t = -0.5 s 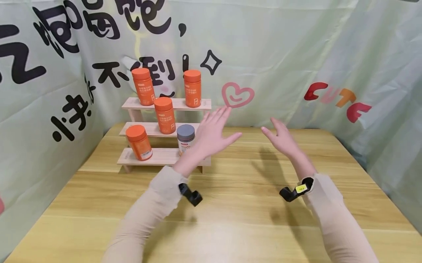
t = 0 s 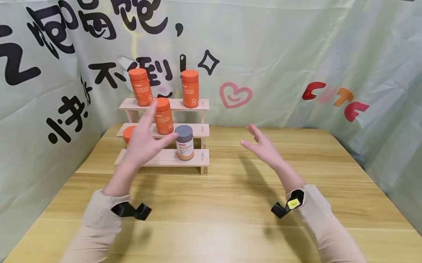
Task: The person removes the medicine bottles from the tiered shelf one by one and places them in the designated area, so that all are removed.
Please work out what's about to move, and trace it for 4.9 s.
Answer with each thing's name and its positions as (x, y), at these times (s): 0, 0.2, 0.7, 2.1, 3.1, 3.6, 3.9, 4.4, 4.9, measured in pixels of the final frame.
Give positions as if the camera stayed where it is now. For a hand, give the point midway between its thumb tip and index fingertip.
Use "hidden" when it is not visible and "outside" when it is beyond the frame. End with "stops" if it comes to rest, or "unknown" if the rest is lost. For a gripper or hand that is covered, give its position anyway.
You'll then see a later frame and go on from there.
wooden three-tier shelf: (165, 133) (165, 133) (165, 133) (164, 133) (182, 135) (195, 135) (202, 135) (209, 135) (209, 135)
tall orange medicine bottle: (191, 89) (191, 89) (191, 89) (191, 89) (209, 91) (223, 91) (231, 92) (238, 92) (238, 92)
tall orange medicine bottle: (141, 88) (141, 88) (141, 88) (140, 88) (159, 89) (174, 89) (181, 89) (188, 89) (189, 89)
tall orange medicine bottle: (164, 116) (164, 116) (164, 116) (163, 116) (181, 118) (196, 119) (203, 119) (210, 118) (210, 119)
left hand: (171, 116) (135, 117) (117, 142) (128, 156) (145, 157) (157, 157) (164, 156) (170, 156) (170, 156)
right hand: (249, 132) (237, 138) (216, 150) (208, 156) (224, 160) (238, 160) (246, 161) (252, 161) (256, 159)

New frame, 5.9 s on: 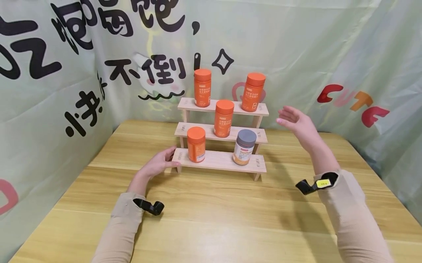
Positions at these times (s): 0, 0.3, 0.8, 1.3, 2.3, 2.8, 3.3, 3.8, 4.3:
tall orange medicine bottle: (253, 92) (253, 92) (252, 93) (252, 93) (290, 94) (310, 112) (316, 129) (307, 138) (298, 143)
right hand: (285, 111) (273, 97) (258, 89) (257, 89) (293, 91) (313, 110) (318, 127) (311, 137) (302, 142)

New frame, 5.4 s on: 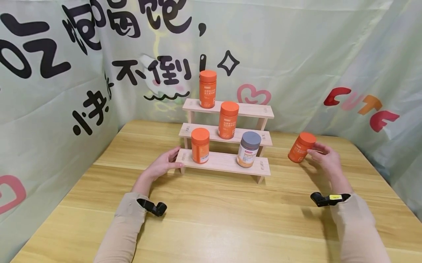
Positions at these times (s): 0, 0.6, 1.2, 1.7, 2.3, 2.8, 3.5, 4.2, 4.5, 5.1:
tall orange medicine bottle: (208, 89) (208, 89) (208, 89) (208, 89) (208, 89) (208, 89) (208, 89) (208, 90) (208, 91) (219, 83)
right hand: (316, 147) (331, 130) (318, 105) (286, 88) (254, 78) (234, 77) (215, 77) (211, 81) (211, 81) (222, 73)

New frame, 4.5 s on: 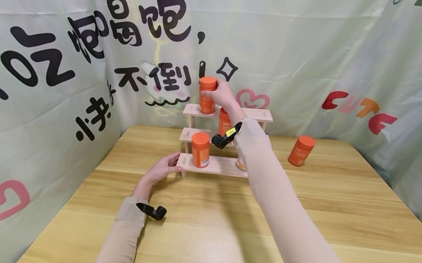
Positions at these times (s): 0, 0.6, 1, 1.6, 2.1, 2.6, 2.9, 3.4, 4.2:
tall orange medicine bottle: (208, 96) (218, 88) (240, 85) (269, 91) (294, 99) (318, 109) (330, 117) (338, 132) (327, 149)
right hand: (210, 87) (221, 78) (243, 76) (274, 82) (301, 88) (324, 99) (338, 108) (345, 125) (333, 143)

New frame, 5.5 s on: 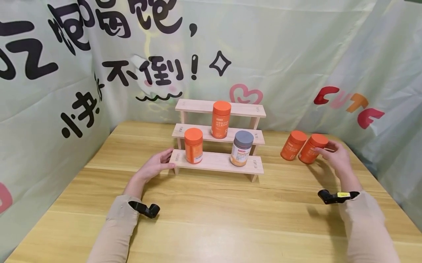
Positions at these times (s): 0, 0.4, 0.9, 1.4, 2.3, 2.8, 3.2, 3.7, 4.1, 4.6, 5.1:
tall orange medicine bottle: (221, 120) (221, 120) (221, 120) (221, 120) (221, 120) (221, 120) (221, 120) (221, 120) (221, 120) (225, 117) (238, 113)
right hand: (323, 144) (335, 138) (331, 123) (310, 110) (261, 105) (242, 106) (231, 109) (224, 112) (224, 113) (229, 109) (242, 105)

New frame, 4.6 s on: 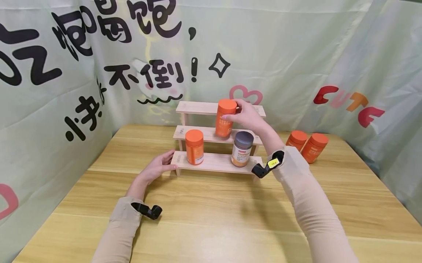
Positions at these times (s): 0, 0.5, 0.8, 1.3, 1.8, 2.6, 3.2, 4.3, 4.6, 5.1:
tall orange medicine bottle: (226, 118) (238, 113) (250, 111) (271, 114) (293, 120) (314, 145) (317, 157) (313, 161) stops
right hand: (229, 110) (241, 106) (253, 102) (276, 103) (300, 112) (323, 139) (325, 151) (321, 154) stops

